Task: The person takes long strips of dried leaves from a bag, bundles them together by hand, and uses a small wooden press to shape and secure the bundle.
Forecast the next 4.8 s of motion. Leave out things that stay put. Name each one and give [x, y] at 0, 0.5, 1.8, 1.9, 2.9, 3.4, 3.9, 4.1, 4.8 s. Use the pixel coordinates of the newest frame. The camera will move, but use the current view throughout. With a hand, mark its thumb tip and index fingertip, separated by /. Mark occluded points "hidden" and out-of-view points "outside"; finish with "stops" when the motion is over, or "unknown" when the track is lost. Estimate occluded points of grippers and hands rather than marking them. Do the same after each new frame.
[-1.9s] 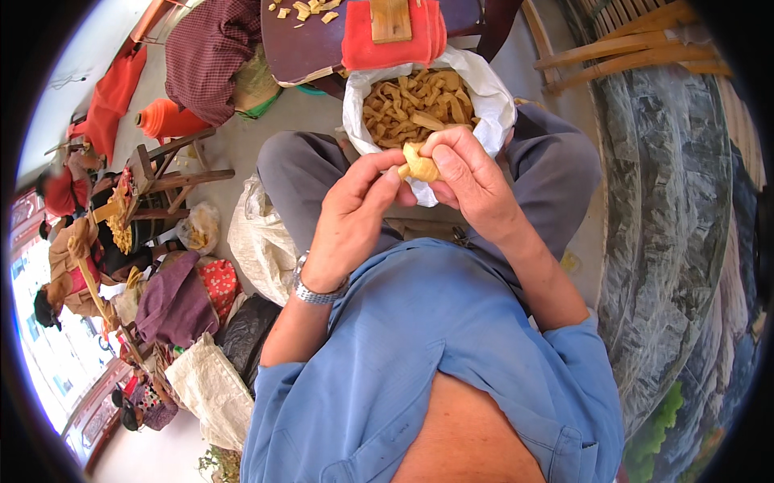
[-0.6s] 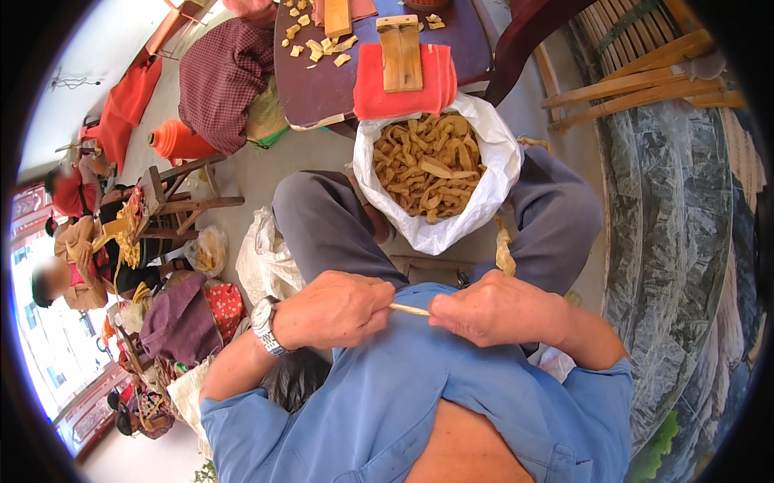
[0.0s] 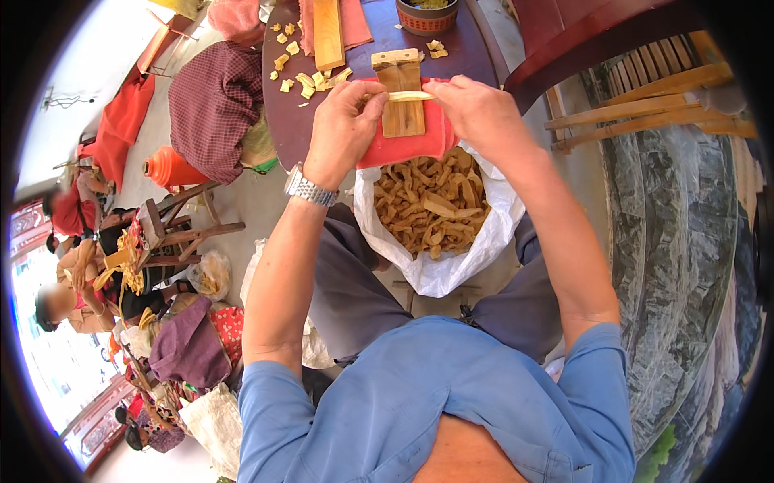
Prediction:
long yellow dried strip: [409, 95] [429, 169] [435, 314] [435, 315] [440, 309] [417, 309] [441, 326] [505, 308] [413, 141]
left hand: [383, 103]/[379, 97] [368, 162]/[387, 154] [424, 332]/[418, 330] [425, 333]/[420, 329] [433, 321]/[429, 300] [390, 305]/[394, 305] [425, 331]/[442, 306] [438, 366]/[427, 355] [391, 153]/[393, 140]
right hand: [444, 104]/[432, 90] [445, 177]/[437, 161] [435, 314]/[429, 308] [437, 311]/[431, 309] [450, 308]/[443, 312] [447, 325]/[444, 319] [436, 334]/[443, 321] [450, 365]/[473, 351] [452, 159]/[439, 139]

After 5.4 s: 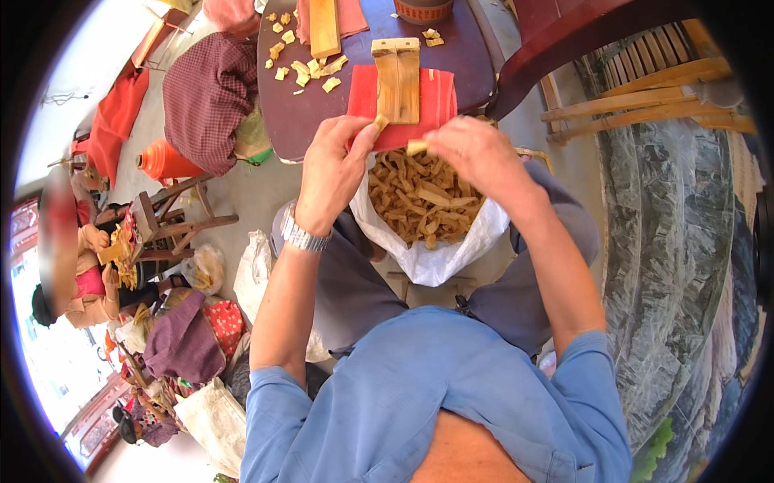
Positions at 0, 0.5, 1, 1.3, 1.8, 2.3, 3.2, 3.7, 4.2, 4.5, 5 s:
long yellow dried strip: [417, 147] [444, 271] [432, 315] [428, 313] [423, 301] [429, 282] [445, 301] [412, 337] [406, 81] [429, 92] [407, 301]
left hand: [374, 131]/[372, 128] [429, 289]/[449, 295] [419, 325]/[426, 321] [414, 310]/[426, 298] [412, 303]/[422, 269] [419, 295]/[420, 293] [440, 321]/[437, 309] [388, 334]/[380, 325] [378, 85]/[379, 82] [383, 91]/[375, 88] [412, 262]/[435, 274]
right hand: [435, 150]/[434, 140] [401, 373]/[388, 370] [437, 303]/[433, 295] [434, 291]/[425, 305] [437, 296]/[431, 295] [436, 294]/[427, 273] [439, 320]/[456, 310] [429, 356]/[457, 344] [438, 89]/[435, 79] [438, 98]/[445, 94] [419, 291]/[409, 287]

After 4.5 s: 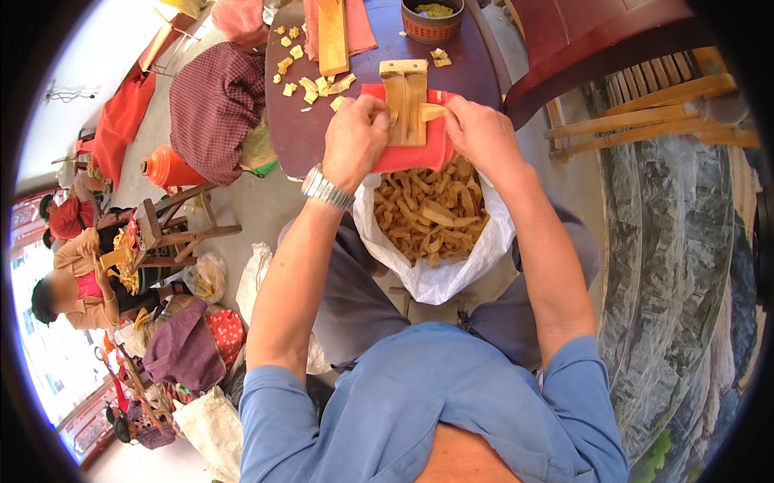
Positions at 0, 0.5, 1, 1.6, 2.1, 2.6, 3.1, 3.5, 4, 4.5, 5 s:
long yellow dried strip: [433, 112] [411, 321] [416, 332] [423, 320] [430, 303] [435, 307] [459, 310] [432, 326] [427, 329] [436, 387] [414, 182]
left hand: [388, 112]/[380, 109] [416, 282]/[438, 293] [428, 333]/[434, 331] [402, 339]/[411, 333] [414, 312]/[423, 293] [422, 307]/[423, 296] [359, 307]/[368, 302] [419, 329]/[416, 321] [411, 334]/[419, 311] [419, 393]/[408, 385] [389, 187]/[392, 174]
right hand: [442, 119]/[449, 114] [423, 312]/[413, 308] [403, 410]/[396, 410] [430, 316]/[430, 320] [423, 319]/[429, 311] [451, 303]/[444, 319] [469, 310]/[460, 318] [444, 325]/[438, 328] [438, 334]/[442, 320] [448, 398]/[464, 382] [452, 200]/[447, 180]

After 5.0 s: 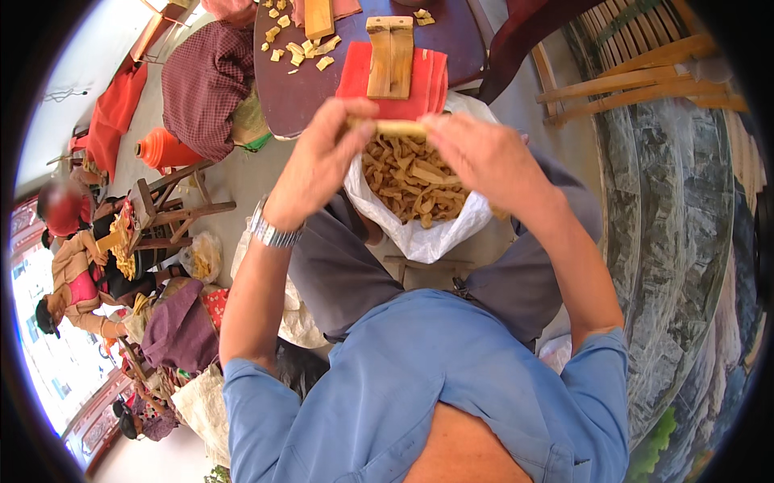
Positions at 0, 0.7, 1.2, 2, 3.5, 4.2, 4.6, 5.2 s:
long yellow dried strip: [399, 127] [407, 61] [421, 151] [419, 269] [406, 273] [397, 303] [476, 278] [419, 302]
left hand: [374, 131]/[377, 122] [369, 80]/[366, 81] [351, 149]/[378, 153] [419, 291]/[426, 268] [408, 289]/[406, 242] [387, 314]/[397, 281] [426, 344]/[426, 327] [413, 330]/[378, 321]
right hand: [438, 145]/[433, 126] [417, 58]/[420, 57] [444, 154]/[440, 137] [401, 333]/[399, 324] [419, 262]/[409, 275] [399, 301]/[408, 290] [414, 341]/[425, 325] [441, 316]/[470, 302]

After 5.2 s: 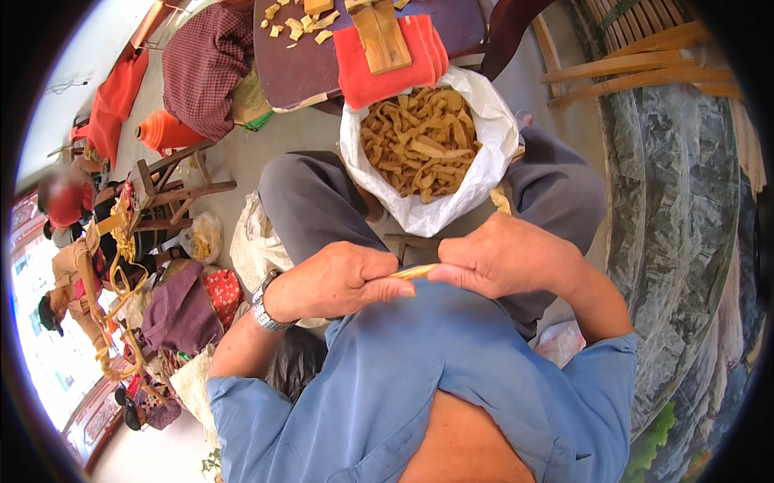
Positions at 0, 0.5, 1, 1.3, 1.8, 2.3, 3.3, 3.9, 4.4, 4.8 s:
long yellow dried strip: [415, 272] [397, 80] [420, 48] [388, 190] [403, 222] [418, 242] [416, 229] [394, 251] [404, 287] [413, 316]
left hand: [408, 301]/[372, 292] [365, 86]/[372, 88] [368, 57]/[363, 58] [365, 156]/[388, 173] [412, 230]/[432, 218] [404, 264]/[412, 254] [406, 231]/[414, 198] [382, 237]/[397, 244] [419, 271]/[418, 240] [396, 332]/[381, 325]
right hand: [438, 286]/[469, 272] [427, 87]/[435, 84] [431, 53]/[441, 53] [407, 190]/[399, 180] [392, 317]/[384, 301] [427, 223]/[427, 237] [423, 222]/[415, 232] [415, 258]/[423, 252] [410, 263]/[422, 253] [437, 328]/[463, 315]

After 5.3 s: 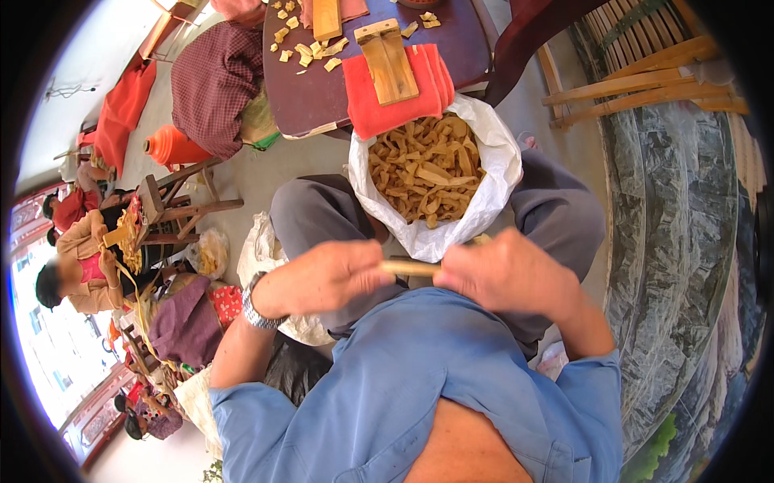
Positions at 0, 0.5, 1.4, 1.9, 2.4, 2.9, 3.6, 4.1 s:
long yellow dried strip: [410, 268] [400, 65] [428, 221] [426, 266] [430, 265] [414, 262] [401, 281] [416, 329]
left hand: [391, 282]/[369, 279] [376, 70]/[380, 66] [419, 238]/[439, 236] [413, 281]/[420, 274] [417, 269]/[427, 248] [413, 267]/[424, 234] [410, 295]/[415, 270] [397, 339]/[381, 331]
right hand: [443, 283]/[466, 271] [422, 63]/[434, 62] [388, 324]/[379, 320] [427, 253]/[430, 247] [430, 269]/[434, 268] [424, 247]/[418, 260] [419, 287]/[432, 277] [436, 347]/[456, 331]

